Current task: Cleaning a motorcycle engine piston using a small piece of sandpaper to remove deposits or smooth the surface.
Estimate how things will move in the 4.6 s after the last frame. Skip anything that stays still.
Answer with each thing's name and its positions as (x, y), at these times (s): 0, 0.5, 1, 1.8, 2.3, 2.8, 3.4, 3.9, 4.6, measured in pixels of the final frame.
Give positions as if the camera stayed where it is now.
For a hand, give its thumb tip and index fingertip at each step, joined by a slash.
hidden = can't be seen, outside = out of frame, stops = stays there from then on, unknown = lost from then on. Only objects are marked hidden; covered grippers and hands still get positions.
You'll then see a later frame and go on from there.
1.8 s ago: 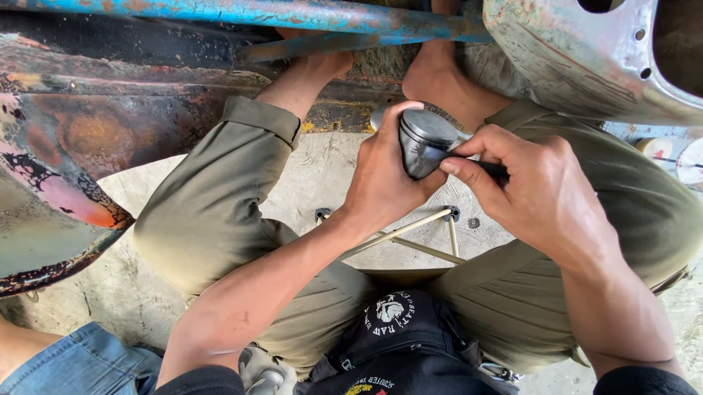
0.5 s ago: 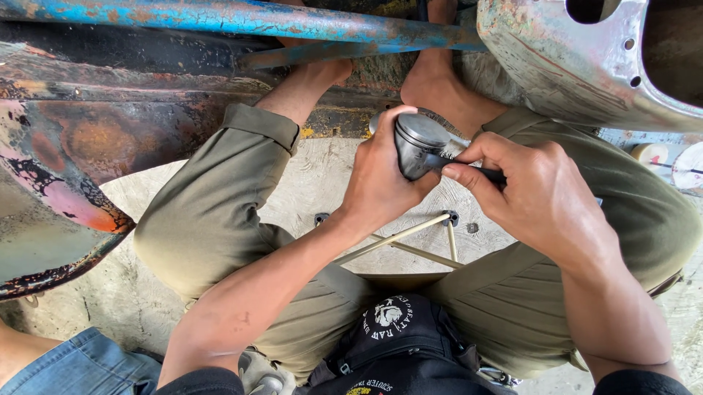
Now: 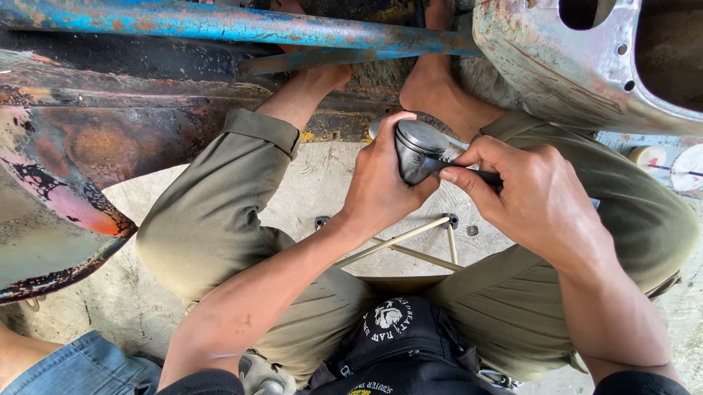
grey metal piston: (418, 150) (423, 156) (420, 153) (427, 159) (425, 153) (425, 151) (419, 151) (414, 158) (409, 162)
small black-handled wire brush: (477, 174) (474, 176) (478, 174) (478, 177) (492, 172) (502, 168) (485, 172) (492, 154) (485, 163)
left hand: (437, 173)/(412, 117) (441, 176)/(419, 124) (438, 175)/(418, 120) (443, 180)/(424, 127) (439, 175)/(425, 118) (447, 177)/(429, 118) (428, 176)/(426, 118) (421, 155)/(427, 117) (413, 129)/(434, 131)
right hand: (449, 175)/(463, 170) (442, 176)/(457, 168) (447, 175)/(461, 169) (448, 180)/(465, 173) (460, 177)/(474, 168) (470, 169)/(469, 164) (451, 173)/(453, 168) (460, 154)/(468, 144) (450, 165)/(457, 150)

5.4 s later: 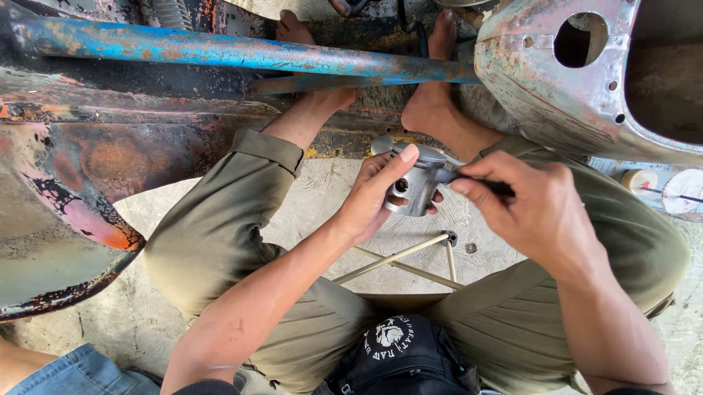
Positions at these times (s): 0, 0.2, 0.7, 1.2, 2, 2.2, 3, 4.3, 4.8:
small black-handled wire brush: (488, 184) (450, 213) (458, 205) (485, 184) (485, 185) (453, 213) (461, 211) (444, 221) (468, 202)
left hand: (413, 151)/(439, 170) (407, 151)/(433, 155) (408, 153)/(439, 154) (407, 155)/(446, 179) (404, 149)/(440, 170) (407, 158)/(424, 158) (395, 146)/(430, 169) (406, 152)/(431, 179) (404, 154)/(439, 177)
right hand: (458, 187)/(463, 174) (424, 218)/(430, 205) (431, 209)/(433, 197) (456, 185)/(459, 177) (455, 189)/(464, 175) (425, 219)/(429, 203) (429, 217)/(433, 198) (416, 226)/(423, 211) (441, 208)/(442, 190)

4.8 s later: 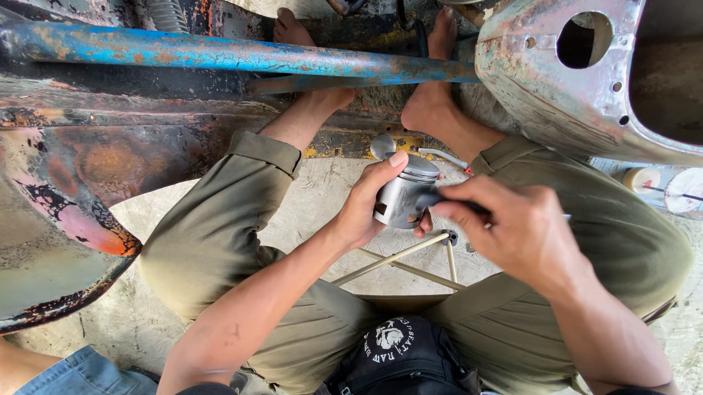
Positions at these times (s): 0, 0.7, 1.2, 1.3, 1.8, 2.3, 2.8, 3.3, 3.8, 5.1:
grey metal piston: (406, 192) (405, 196) (408, 197) (407, 196) (407, 201) (423, 215) (416, 229) (424, 231) (432, 230) (443, 228)
small black-handled wire brush: (470, 206) (485, 198) (492, 199) (492, 199) (517, 195) (532, 223) (545, 226) (549, 229) (560, 230) (555, 201)
left hand: (405, 157)/(441, 181) (406, 162)/(440, 187) (413, 171)/(438, 182) (415, 169)/(436, 184) (406, 169)/(438, 180) (439, 190)/(450, 180) (400, 192)/(466, 201) (423, 204)/(471, 195) (428, 195)/(477, 198) (472, 266)/(459, 171)
right hand: (442, 212)/(443, 194) (455, 201)/(463, 187) (460, 200)/(468, 186) (458, 200)/(466, 185) (480, 189)/(488, 178) (484, 213)/(495, 195) (497, 215)/(508, 201) (496, 220)/(511, 198) (506, 223)/(519, 201) (521, 193)/(523, 190)

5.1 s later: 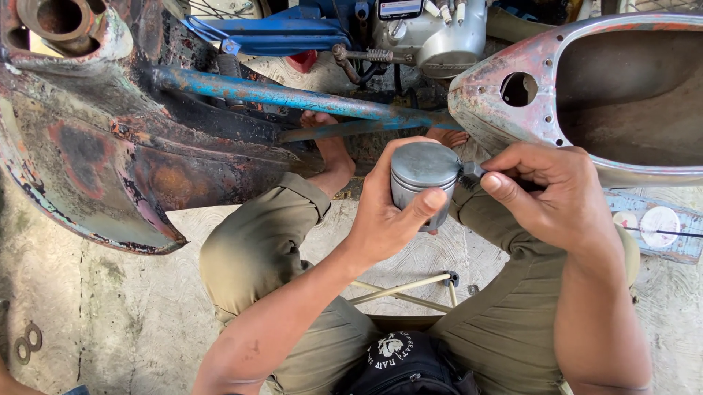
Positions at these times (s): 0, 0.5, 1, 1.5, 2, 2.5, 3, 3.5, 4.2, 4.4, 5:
grey metal piston: (424, 182) (418, 162) (425, 155) (443, 149) (434, 148) (433, 149) (433, 150) (433, 153) (439, 155) (456, 151) (462, 154)
small black-handled wire brush: (510, 182) (496, 172) (492, 175) (517, 162) (506, 170) (489, 174) (483, 177) (469, 173) (475, 180) (533, 160) (548, 164)
left hand: (441, 193)/(435, 151) (455, 180)/(408, 124) (455, 181)/(401, 120) (483, 187)/(443, 110) (466, 169)/(431, 122) (476, 168)/(419, 124) (469, 167)/(415, 125) (463, 171)/(428, 134) (460, 178)/(422, 134) (485, 179)/(445, 129) (494, 164)/(476, 139)
right hand: (484, 177)/(487, 178) (471, 157)/(475, 177) (472, 156)/(480, 183) (495, 145)/(508, 180) (485, 151)/(496, 183) (475, 156)/(479, 156) (468, 164)/(477, 146) (457, 174)/(477, 145) (460, 167)/(460, 151) (508, 148)/(504, 152) (529, 150)/(532, 189)

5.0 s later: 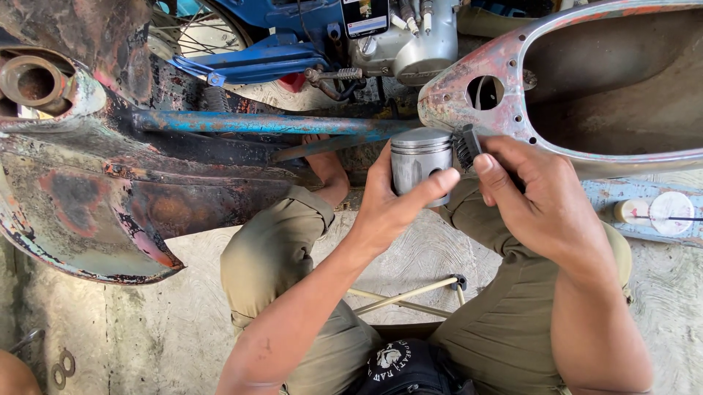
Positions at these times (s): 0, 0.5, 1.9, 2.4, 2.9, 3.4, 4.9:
grey metal piston: (422, 166) (424, 166) (420, 167) (417, 167) (416, 167) (410, 165) (404, 162)
small black-handled wire brush: (501, 169) (504, 170) (490, 179) (491, 177) (483, 175) (474, 183) (476, 181)
left hand: (450, 173)/(436, 149) (427, 162)/(415, 141) (418, 157)/(417, 133) (419, 158)/(414, 132) (417, 158)/(410, 134) (412, 156)/(404, 132) (428, 170)/(392, 131)
right hand: (480, 158)/(490, 194) (482, 160)/(483, 151) (464, 168)/(469, 155) (464, 167)/(467, 155) (461, 166)/(466, 154) (451, 176)/(454, 167) (453, 173)/(457, 162)

